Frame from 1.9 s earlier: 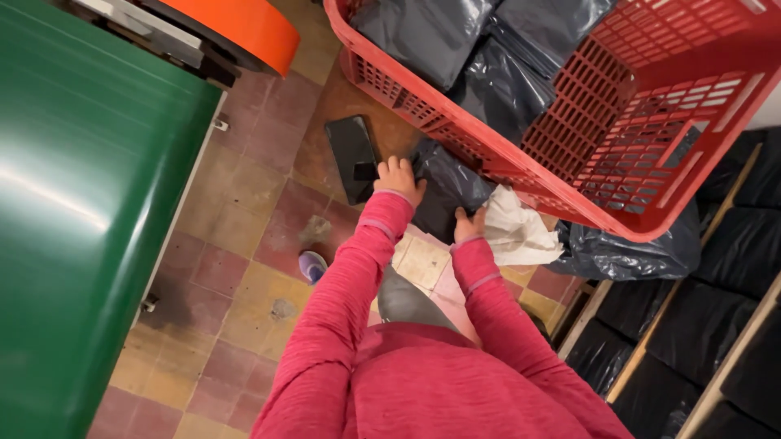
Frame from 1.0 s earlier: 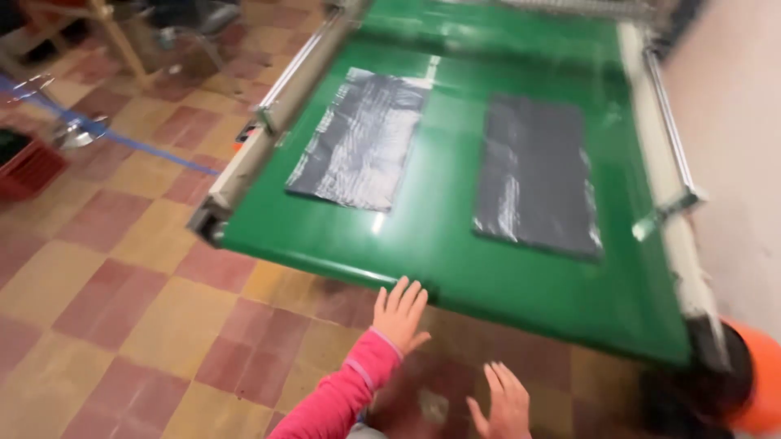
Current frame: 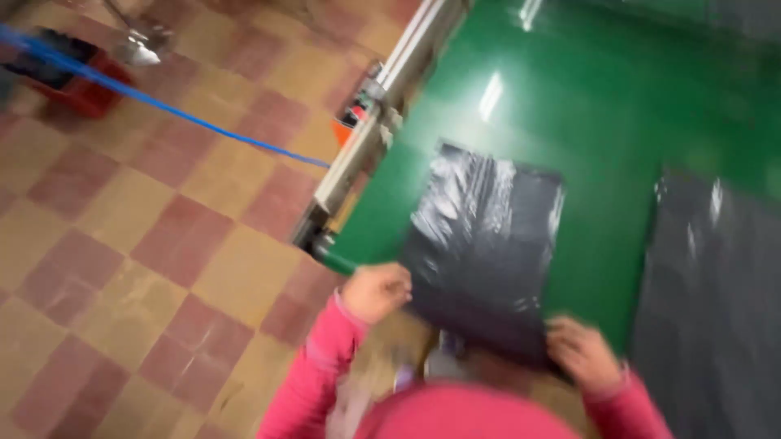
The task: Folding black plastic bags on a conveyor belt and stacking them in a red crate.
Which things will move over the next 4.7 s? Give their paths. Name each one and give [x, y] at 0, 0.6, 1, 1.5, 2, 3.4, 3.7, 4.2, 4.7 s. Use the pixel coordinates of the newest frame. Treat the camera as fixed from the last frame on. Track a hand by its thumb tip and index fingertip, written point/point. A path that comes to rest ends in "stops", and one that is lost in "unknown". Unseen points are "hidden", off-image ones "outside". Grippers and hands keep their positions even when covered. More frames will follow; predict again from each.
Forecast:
black plastic bag: [483, 250] [501, 203] [502, 200] [477, 231] [495, 251] [512, 251] stops
black plastic bag: [714, 311] [714, 311] [714, 311] [714, 311] [714, 311] [663, 297] [651, 276] [628, 284] [630, 299]
left hand: [409, 293]/[410, 285] [445, 148]/[433, 141] [475, 193]/[475, 189] [406, 202]/[410, 195] [438, 276]/[437, 271] [685, 370]/[698, 369] [684, 215]/[674, 214] [685, 231]/[670, 210] [619, 233]/[622, 244]
right hand: [547, 339]/[543, 329] [548, 171]/[556, 158] [545, 182]/[549, 174] [523, 280]/[522, 273] [456, 297]/[457, 268] outside/[779, 429] outside [739, 242]/[750, 229] [761, 348]/[760, 332]

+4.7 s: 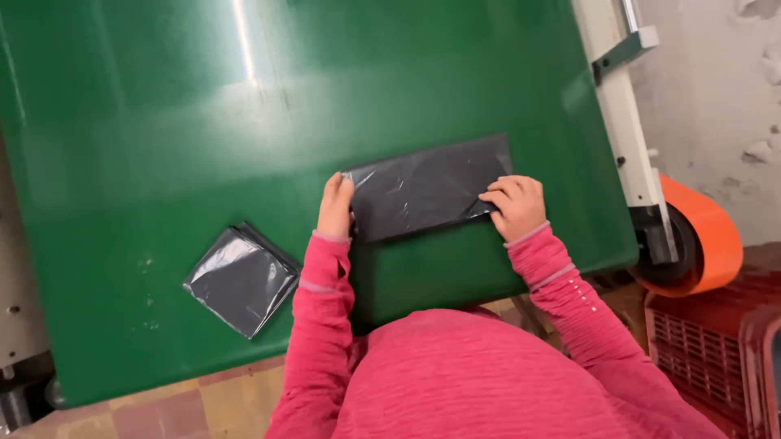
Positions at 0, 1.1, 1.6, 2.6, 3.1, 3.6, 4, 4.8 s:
black plastic bag: [242, 279] [242, 279] [242, 279] [310, 299] outside [567, 429] [639, 409] hidden
black plastic bag: [427, 188] [464, 201] [410, 211] [362, 208] outside [553, 399] [628, 373] hidden
left hand: [331, 179]/[358, 172] [446, 191]/[426, 182] [330, 260]/[320, 253] [299, 259]/[289, 241] outside outside outside [278, 394]/[242, 380]
right hand: [496, 208]/[485, 198] [482, 226]/[476, 208] [394, 247]/[397, 212] [321, 269]/[336, 224] outside outside/[599, 428] [638, 406]/[648, 401] [301, 361]/[281, 337]

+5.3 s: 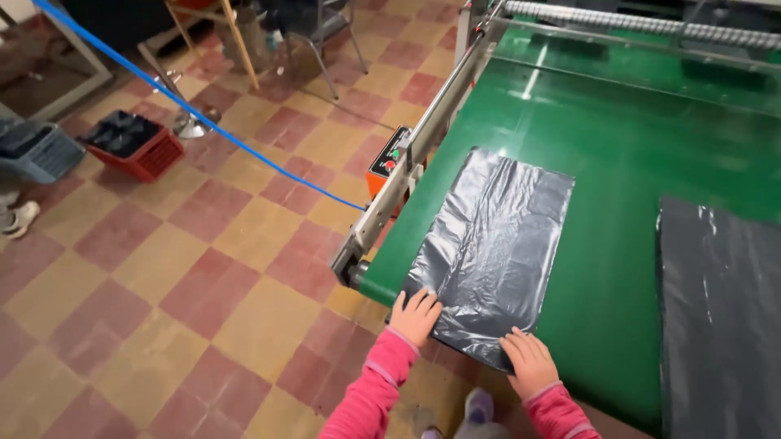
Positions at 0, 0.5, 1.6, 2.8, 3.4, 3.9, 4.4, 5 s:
black plastic bag: [491, 254] [508, 256] [488, 256] [509, 299] [519, 290] stops
black plastic bag: [722, 320] [722, 320] [722, 320] [722, 320] outside outside [751, 304] [767, 311]
left hand: [426, 320]/[436, 301] [444, 259]/[442, 254] [430, 215]/[454, 237] [486, 271]/[475, 281] outside/[704, 421] [687, 328]/[683, 323] [675, 254]/[657, 240] [591, 272]/[612, 281]
right hand: [512, 374]/[507, 334] [560, 299]/[560, 291] [534, 265]/[535, 259] [518, 325]/[519, 316] outside outside [744, 281]/[753, 265] outside

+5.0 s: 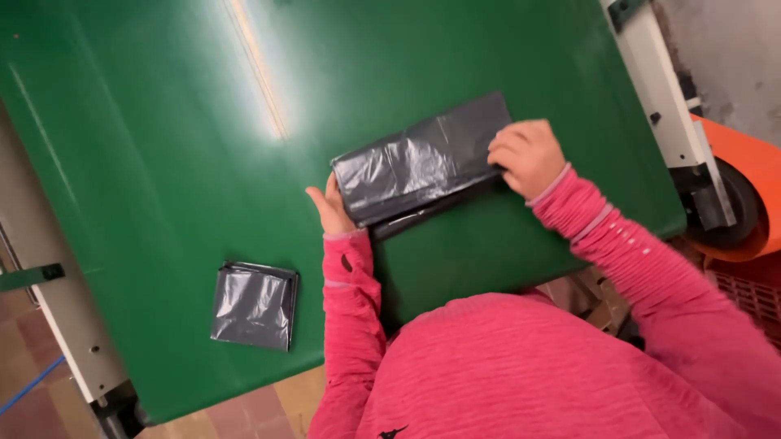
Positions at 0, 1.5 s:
black plastic bag: [422, 165] [498, 131]
left hand: [309, 188]/[341, 162] [435, 159]/[422, 154]

